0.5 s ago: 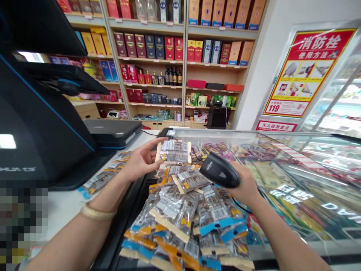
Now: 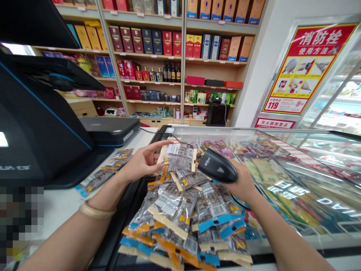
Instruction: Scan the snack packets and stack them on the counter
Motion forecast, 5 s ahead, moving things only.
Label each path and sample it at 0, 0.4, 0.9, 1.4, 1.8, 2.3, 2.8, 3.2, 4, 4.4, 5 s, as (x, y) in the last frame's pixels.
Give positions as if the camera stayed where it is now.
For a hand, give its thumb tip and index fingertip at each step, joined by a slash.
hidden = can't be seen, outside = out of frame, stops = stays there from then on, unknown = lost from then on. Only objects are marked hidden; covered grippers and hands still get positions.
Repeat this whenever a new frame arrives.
black handheld barcode scanner: (218, 166) (223, 165) (223, 166) (223, 165) (223, 164) (216, 166) (217, 165) (227, 161) (226, 163) (225, 162) (218, 162)
cream-edged snack packet: (179, 157) (190, 180) stops
orange-edged snack packet: (121, 156) (121, 156) (125, 151) (127, 148) (154, 137) (172, 149) (171, 146) (185, 171) (189, 177) stops
orange-edged snack packet: (117, 163) (117, 163) (117, 163) (117, 163) (117, 163) (117, 163) (117, 163) (117, 163) (131, 157) (146, 142) (174, 149)
left hand: (166, 167)/(173, 143) (170, 190)/(185, 164) (143, 150)/(136, 143) (131, 155)/(126, 149) (150, 145)/(143, 138) (164, 153)/(159, 148) (162, 150)/(157, 144) (174, 162)/(175, 153) (138, 158)/(127, 150) (146, 152)/(140, 140) (170, 157)/(171, 140)
right hand: (220, 174)/(216, 166) (222, 172)/(221, 167) (224, 174)/(224, 172) (224, 173)/(223, 169) (223, 173)/(222, 167) (219, 174)/(218, 171) (220, 173)/(218, 168) (227, 169)/(227, 167) (228, 171)/(228, 170) (227, 170)/(226, 166) (225, 172)/(221, 165)

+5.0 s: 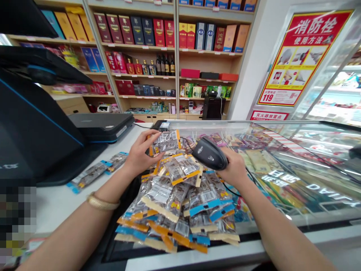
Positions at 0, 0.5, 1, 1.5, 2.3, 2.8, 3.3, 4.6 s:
black handheld barcode scanner: (210, 154) (211, 153) (218, 150) (216, 152) (215, 152) (212, 153) (210, 154) (212, 144)
orange-edged snack packet: (166, 142) (164, 141) (181, 170) stops
blue-edged snack packet: (117, 161) (117, 161) (117, 161) (117, 161) (131, 143) (151, 137) (167, 143) (160, 145)
left hand: (163, 151)/(163, 134) (162, 149)/(159, 132) (169, 181)/(180, 156) (149, 142)/(148, 135) (139, 141)/(129, 135) (145, 140)/(143, 140) (158, 143)/(154, 145) (152, 140)/(149, 143)
right hand: (216, 163)/(213, 157) (216, 162)/(213, 156) (219, 159)/(220, 157) (218, 160)/(219, 157) (219, 161)/(218, 156) (217, 162)/(213, 155) (216, 163)/(211, 156) (213, 153)/(212, 149)

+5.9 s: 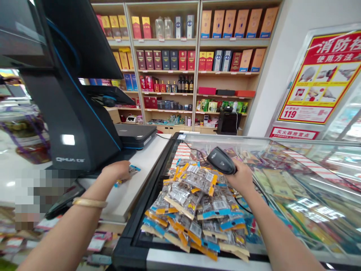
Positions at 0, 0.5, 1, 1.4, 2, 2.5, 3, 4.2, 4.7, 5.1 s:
black handheld barcode scanner: (222, 160) (222, 160) (217, 162) (217, 162) (221, 160) (222, 160) (225, 159) (223, 157) (226, 159) (230, 161)
blue-edged snack packet: (129, 173) (160, 146) (189, 150) (189, 151) (188, 161) stops
left hand: (129, 178)/(130, 171) (164, 146)/(160, 143) (183, 156)/(184, 151) (182, 156)/(184, 151) (182, 159)/(184, 156) (181, 156)/(183, 153) (179, 155)/(179, 153) (173, 156)/(172, 159) (175, 156)/(174, 160) (182, 158)/(176, 166)
right hand: (225, 169)/(224, 163) (224, 169)/(223, 163) (219, 171)/(216, 162) (218, 172)/(215, 161) (224, 169)/(223, 162) (224, 169)/(224, 164) (227, 167)/(227, 162) (228, 168)/(228, 161) (230, 169)/(231, 161) (231, 169)/(233, 165)

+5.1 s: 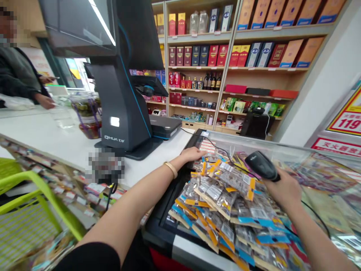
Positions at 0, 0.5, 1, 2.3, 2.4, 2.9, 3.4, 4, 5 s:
black handheld barcode scanner: (262, 166) (263, 167) (261, 165) (250, 164) (252, 164) (253, 166) (253, 166) (253, 166) (250, 166)
blue-edged snack packet: hidden hidden hidden hidden hidden hidden hidden (210, 156) (214, 147)
blue-edged snack packet: (212, 160) (211, 160) (207, 150) (217, 149) (212, 146) (170, 142) (172, 145) stops
left hand: (206, 153)/(200, 160) (206, 157)/(201, 160) (205, 149)/(199, 150) (208, 147)/(203, 147) (202, 142)/(198, 143) (176, 141)/(168, 139) (186, 142)/(186, 136) (207, 158)/(206, 156) (207, 148)/(201, 146)
right hand: (263, 175)/(266, 170) (263, 175)/(266, 170) (263, 174)/(264, 169) (256, 174)/(253, 166) (257, 175)/(254, 167) (259, 176)/(256, 169) (260, 176)/(257, 168) (260, 176)/(255, 168) (257, 176)/(253, 169)

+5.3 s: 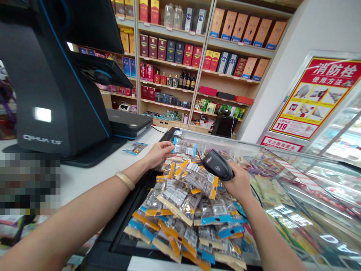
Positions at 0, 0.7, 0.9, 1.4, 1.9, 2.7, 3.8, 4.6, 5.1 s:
blue-edged snack packet: (184, 148) (167, 141) (171, 143) (176, 148) (182, 149) (182, 150) (138, 151) stops
pale-edged clear snack packet: hidden hidden hidden hidden hidden hidden hidden (181, 159) (169, 157)
left hand: (176, 148)/(171, 147) (166, 142)/(165, 139) (168, 141)/(168, 138) (172, 144)/(170, 141) (178, 149)/(176, 142) (177, 150)/(175, 141) (180, 158)/(181, 157) (181, 164)/(182, 160) (170, 153)/(170, 148)

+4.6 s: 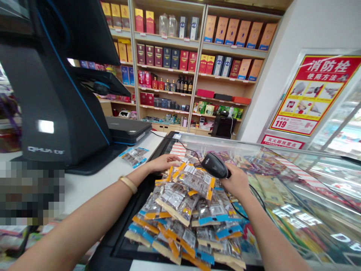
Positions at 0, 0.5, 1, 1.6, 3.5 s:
pale-edged clear snack packet: (179, 163) (168, 161) (171, 151) (176, 154) (140, 153)
left hand: (180, 167)/(181, 163) (169, 157)/(168, 152) (167, 148)/(164, 147) (172, 151)/(168, 149) (181, 168)/(179, 165)

